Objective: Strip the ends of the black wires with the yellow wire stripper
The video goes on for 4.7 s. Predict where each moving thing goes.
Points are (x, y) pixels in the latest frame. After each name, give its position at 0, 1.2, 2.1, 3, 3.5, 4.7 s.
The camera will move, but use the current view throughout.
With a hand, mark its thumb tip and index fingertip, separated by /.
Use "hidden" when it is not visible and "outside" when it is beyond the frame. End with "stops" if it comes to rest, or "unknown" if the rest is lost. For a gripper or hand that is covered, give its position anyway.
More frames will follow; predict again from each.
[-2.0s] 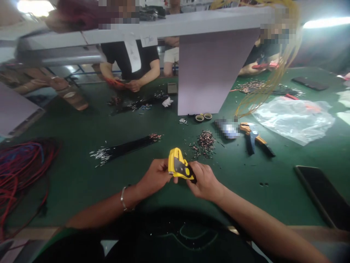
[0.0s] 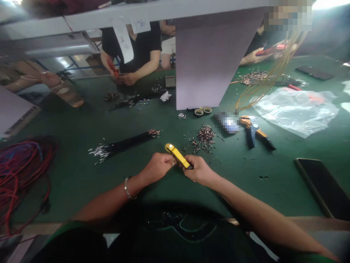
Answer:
yellow and black wire stripper: (180, 157) (192, 150) (191, 150) (183, 157) (180, 164) (181, 163)
left hand: (175, 163)/(174, 169) (175, 158)/(179, 158) (176, 160)/(180, 158) (178, 161)/(178, 165) (172, 172)/(166, 176) (175, 171)/(169, 173)
right hand: (188, 172)/(184, 168) (193, 166)/(187, 156) (192, 165)/(186, 156) (186, 175)/(180, 167) (189, 176)/(182, 166) (186, 172)/(186, 171)

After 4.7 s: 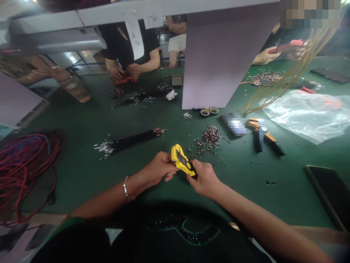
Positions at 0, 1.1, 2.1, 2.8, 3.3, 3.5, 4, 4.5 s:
yellow and black wire stripper: (184, 163) (189, 155) (196, 148) (184, 165) (186, 173) stops
short black wire piece: hidden hidden (179, 156) (172, 151) (178, 157) (180, 159) (186, 164) (187, 171)
left hand: (178, 171)/(173, 173) (180, 162)/(181, 164) (178, 155)/(178, 158) (171, 153)/(174, 157) (174, 157)/(175, 166) (177, 165)/(178, 174) (185, 165)/(185, 174) (188, 174)/(185, 175)
right hand: (190, 173)/(189, 171) (188, 169)/(188, 168) (194, 162)/(194, 158) (185, 171)/(190, 166) (188, 166)/(186, 163) (188, 166)/(186, 162) (191, 165)/(186, 166) (191, 168)/(187, 172)

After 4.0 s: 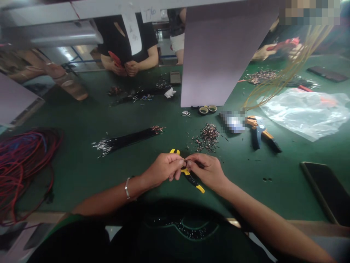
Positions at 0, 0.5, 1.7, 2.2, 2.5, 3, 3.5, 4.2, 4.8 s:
yellow and black wire stripper: (186, 172) (186, 172) (186, 172) (186, 172) (186, 172) (180, 168) (191, 148) (192, 147) (191, 149)
short black wire piece: (185, 161) (186, 168) (176, 150) (184, 166) (181, 164) (174, 154) (167, 145) (174, 150) (177, 152)
left hand: (184, 162)/(183, 171) (186, 171)/(183, 172) (176, 153)/(177, 156) (184, 169)/(183, 171) (181, 167)/(180, 167) (172, 153)/(171, 155) (167, 147)/(166, 148) (174, 150)/(173, 152) (178, 152)/(178, 154)
right hand: (189, 162)/(185, 164) (190, 165)/(186, 169) (187, 159)/(187, 160) (184, 162)/(189, 167) (192, 154)/(197, 160) (182, 178)/(185, 163) (199, 157)/(192, 154) (201, 172)/(188, 152) (198, 175)/(187, 157)

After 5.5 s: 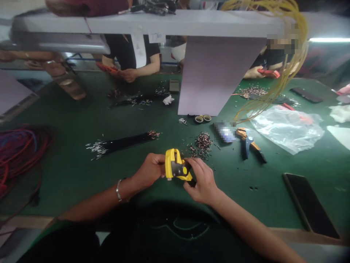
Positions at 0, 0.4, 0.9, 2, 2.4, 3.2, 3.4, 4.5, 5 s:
yellow and black wire stripper: (182, 169) (180, 171) (181, 172) (180, 172) (181, 168) (191, 156) (192, 154) (200, 150) (192, 156)
short black wire piece: hidden hidden hidden hidden hidden (173, 154) (175, 155) (180, 168) (171, 153)
left hand: (176, 168)/(172, 173) (178, 171)/(175, 173) (179, 174)/(177, 173) (179, 175)/(175, 175) (168, 171)/(171, 171) (172, 154)/(172, 156) (174, 157)/(174, 157) (179, 170)/(180, 172) (171, 153)/(170, 155)
right hand: (189, 180)/(184, 161) (188, 180)/(185, 162) (187, 179)/(185, 164) (187, 180)/(184, 170) (187, 178)/(185, 169) (189, 175)/(185, 163) (192, 175)/(186, 162) (196, 176)/(189, 160) (191, 179)/(182, 162)

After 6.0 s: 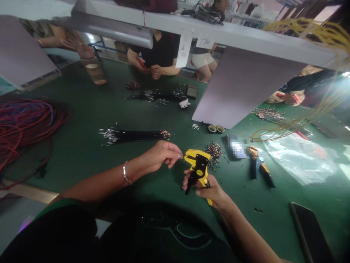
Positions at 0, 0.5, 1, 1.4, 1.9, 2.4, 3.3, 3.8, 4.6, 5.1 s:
yellow and black wire stripper: (200, 170) (200, 172) (199, 173) (199, 175) (198, 177) (196, 178) (195, 178) (194, 176) (195, 175) (198, 173)
left hand: (183, 157)/(182, 158) (183, 157)/(183, 159) (182, 160)/(181, 160) (181, 161)/(181, 161) (179, 162)/(180, 162) (176, 161)/(179, 162) (178, 159)/(180, 160) (178, 159)/(179, 161) (179, 158)/(180, 160) (180, 156)/(180, 157)
right hand: (195, 194)/(187, 174) (198, 194)/(187, 176) (197, 198)/(188, 183) (195, 200)/(188, 187) (192, 198)/(190, 192) (188, 196)/(189, 193) (186, 192)/(189, 191) (186, 192)/(188, 190) (189, 193)/(189, 189) (194, 197)/(189, 185)

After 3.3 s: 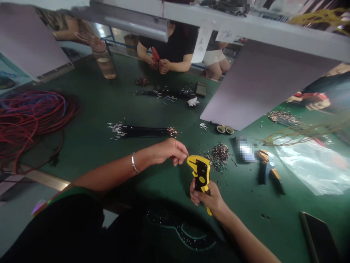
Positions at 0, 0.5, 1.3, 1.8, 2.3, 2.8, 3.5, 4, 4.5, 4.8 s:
yellow and black wire stripper: (202, 178) (201, 176) (202, 174) (206, 173) (208, 172) (208, 172) (209, 172) (208, 174) stops
left hand: (186, 158)/(188, 158) (186, 158)/(186, 159) (187, 157)/(187, 158) (188, 155)/(188, 156) (190, 153)/(191, 152) (191, 154)/(192, 153) (193, 157)/(194, 155) (192, 158)/(192, 156) (192, 157)/(191, 155) (189, 156)/(190, 155)
right hand: (193, 191)/(195, 190) (192, 191)/(194, 189) (195, 192)/(195, 188) (201, 196)/(196, 185) (202, 196)/(197, 183) (202, 194)/(197, 183) (203, 195)/(197, 181) (201, 195)/(197, 184) (198, 193)/(197, 188) (197, 192)/(197, 189)

